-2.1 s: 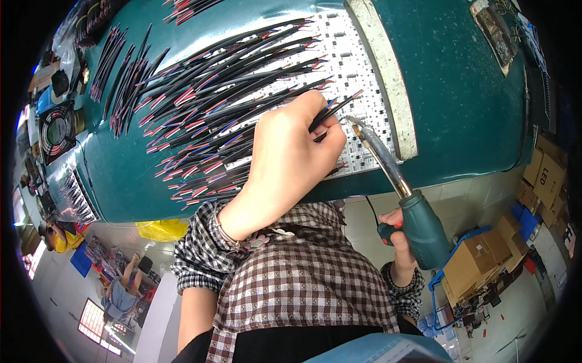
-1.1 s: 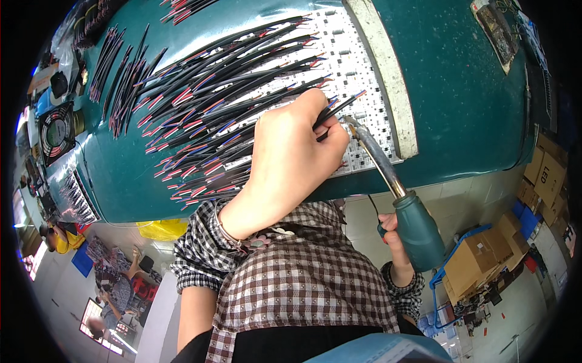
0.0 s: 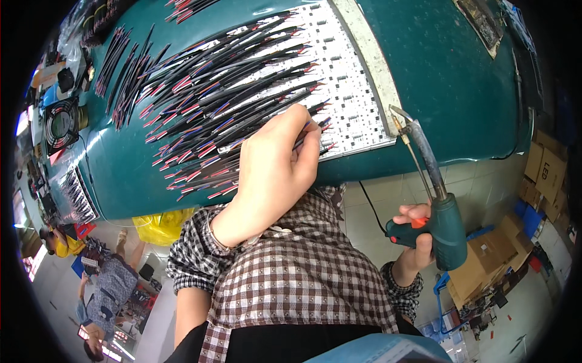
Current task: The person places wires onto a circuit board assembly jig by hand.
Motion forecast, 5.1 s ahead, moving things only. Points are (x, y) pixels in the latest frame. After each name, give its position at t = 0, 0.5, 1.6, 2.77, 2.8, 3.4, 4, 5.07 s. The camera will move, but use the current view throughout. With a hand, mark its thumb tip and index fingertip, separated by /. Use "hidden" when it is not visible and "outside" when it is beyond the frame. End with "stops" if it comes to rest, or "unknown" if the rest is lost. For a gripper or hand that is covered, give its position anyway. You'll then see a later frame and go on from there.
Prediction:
green soldering gun: (441, 209) (422, 212) (405, 209) (413, 208) (413, 208) (408, 205) (413, 211) (418, 213)
few black wires with red and blue tips: (298, 145) (311, 148) (314, 145) (318, 141) (318, 141) (319, 140) (320, 139) (300, 150)
left hand: (315, 137)/(307, 133) (324, 139)/(314, 137) (325, 138)/(316, 137) (328, 132)/(317, 135) (329, 132)/(317, 135) (326, 133)/(316, 136) (327, 131)/(316, 132) (312, 140)/(313, 138)
right hand: (425, 238)/(425, 194) (396, 244)/(399, 213) (371, 237)/(390, 208) (383, 237)/(395, 204) (383, 237)/(395, 203) (377, 235)/(394, 199) (379, 239)/(394, 204) (397, 242)/(394, 207)

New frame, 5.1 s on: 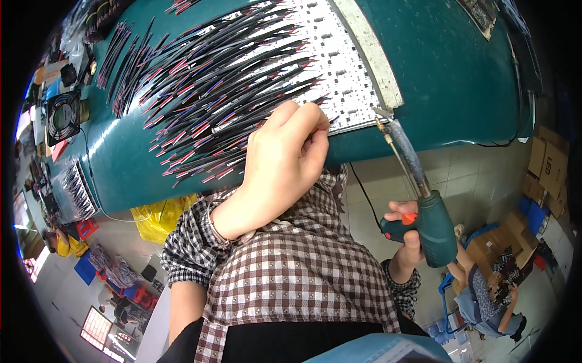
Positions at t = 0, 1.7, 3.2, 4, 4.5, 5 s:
green soldering gun: (429, 206) (405, 212) (409, 211) (409, 211) (416, 211) (415, 209)
few black wires with red and blue tips: (306, 141) (315, 148) (322, 148) (325, 145) (323, 145) (320, 144)
left hand: (319, 131)/(320, 127) (329, 139)/(317, 140) (332, 134)/(325, 138) stops
right hand: (409, 237)/(404, 201) (371, 240)/(393, 207) (377, 239)/(390, 208) (381, 239)/(389, 215) (388, 238)/(396, 206) (387, 238)/(392, 212)

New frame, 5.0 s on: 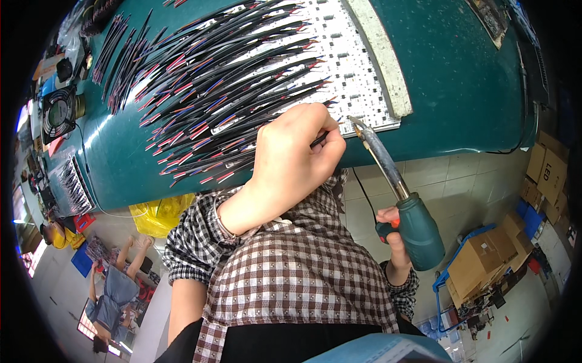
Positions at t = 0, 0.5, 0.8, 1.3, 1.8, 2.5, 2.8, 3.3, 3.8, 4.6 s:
green soldering gun: (411, 208) (409, 206) (409, 206) (408, 208) (430, 202) (491, 130) (496, 134) (503, 141) (508, 149) (525, 133)
long whitish metal bar: (385, 43) (385, 43) (385, 43) (385, 43) (385, 43) (375, 55) (420, 64) (435, 59) stops
few black wires with red and blue tips: (317, 140) (318, 138) (318, 137) (318, 138) (318, 133) (266, 158) stops
bunch of black wires with red and white tips: hidden hidden hidden hidden hidden outside outside outside outside (287, 4)
left hand: (330, 130)/(326, 131) (331, 128)/(327, 128) (332, 129)/(327, 129) (332, 129)/(324, 130) (332, 133)/(326, 127) (360, 42)/(378, 39) (408, 54)/(413, 51) outside outside (321, 3)/(312, 11)
right hand: (382, 236)/(388, 210) (377, 234)/(389, 204) (375, 233)/(389, 204) (372, 236)/(388, 207) (407, 236)/(403, 199) (500, 146)/(488, 113) (500, 148)/(491, 119) (508, 153)/(498, 123) (513, 162)/(503, 130) (535, 165)/(506, 116)

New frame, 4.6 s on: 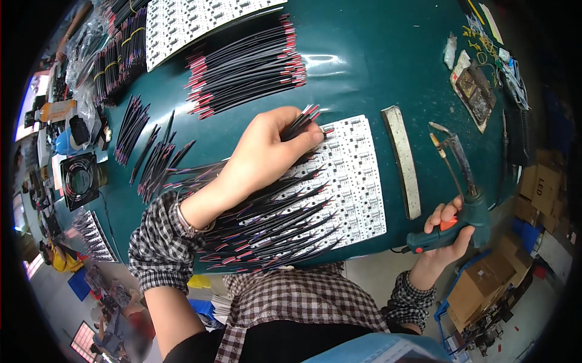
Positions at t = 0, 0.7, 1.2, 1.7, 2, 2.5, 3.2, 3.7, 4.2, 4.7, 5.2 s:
green soldering gun: (469, 209) (424, 213) (412, 211) (409, 209) (409, 209) (410, 209) (414, 209) (416, 206) (410, 206) stops
bunch of black wires with red and white tips: (291, 129) (305, 140) (306, 140) (306, 140) (306, 140) (307, 140) (308, 140) (308, 139) (307, 139) (307, 140) (310, 143)
right hand: (473, 232)/(455, 196) (416, 239)/(407, 211) (393, 239)/(391, 223) (391, 235)/(388, 225) (391, 235)/(388, 226) (390, 237)/(389, 226) (394, 238)/(397, 208) (402, 231)/(397, 214) (379, 240)/(394, 210) stops

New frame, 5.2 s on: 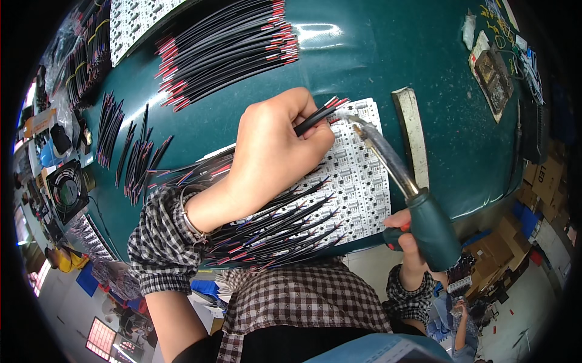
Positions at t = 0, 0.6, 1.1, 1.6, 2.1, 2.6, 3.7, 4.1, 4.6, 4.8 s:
green soldering gun: (422, 204) (434, 200) (434, 196) (428, 194) (419, 192) (418, 190) (456, 201) (453, 210) (445, 209) (441, 211)
bunch of black wires with red and white tips: (307, 129) (311, 134) (307, 128) (300, 133) (300, 125) (301, 120) (205, 160) (297, 151) (306, 163) (308, 164)
right hand: (385, 237)/(399, 208) (418, 231)/(407, 203) (416, 227)/(402, 205) (414, 228)/(401, 209) (388, 228)/(398, 196) (381, 229)/(395, 196) (442, 233)/(431, 190) (442, 244)/(438, 197) (429, 244)/(428, 195) (425, 244)/(422, 199)

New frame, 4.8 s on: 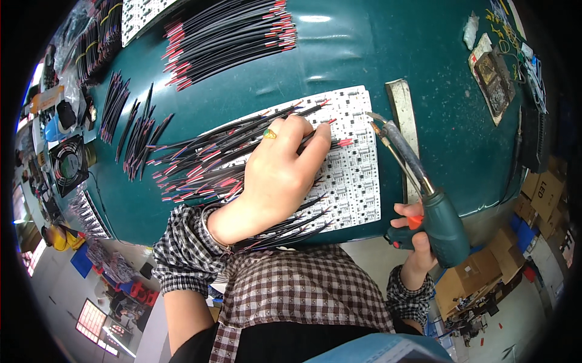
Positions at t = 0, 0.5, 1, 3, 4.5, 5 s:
green soldering gun: (435, 205) (420, 202) (415, 199) (418, 202) stops
right hand: (417, 238)/(416, 194) (385, 236)/(404, 199) (380, 233)/(401, 196) (384, 237)/(400, 204) (390, 236)/(402, 205) (384, 241)/(401, 209)

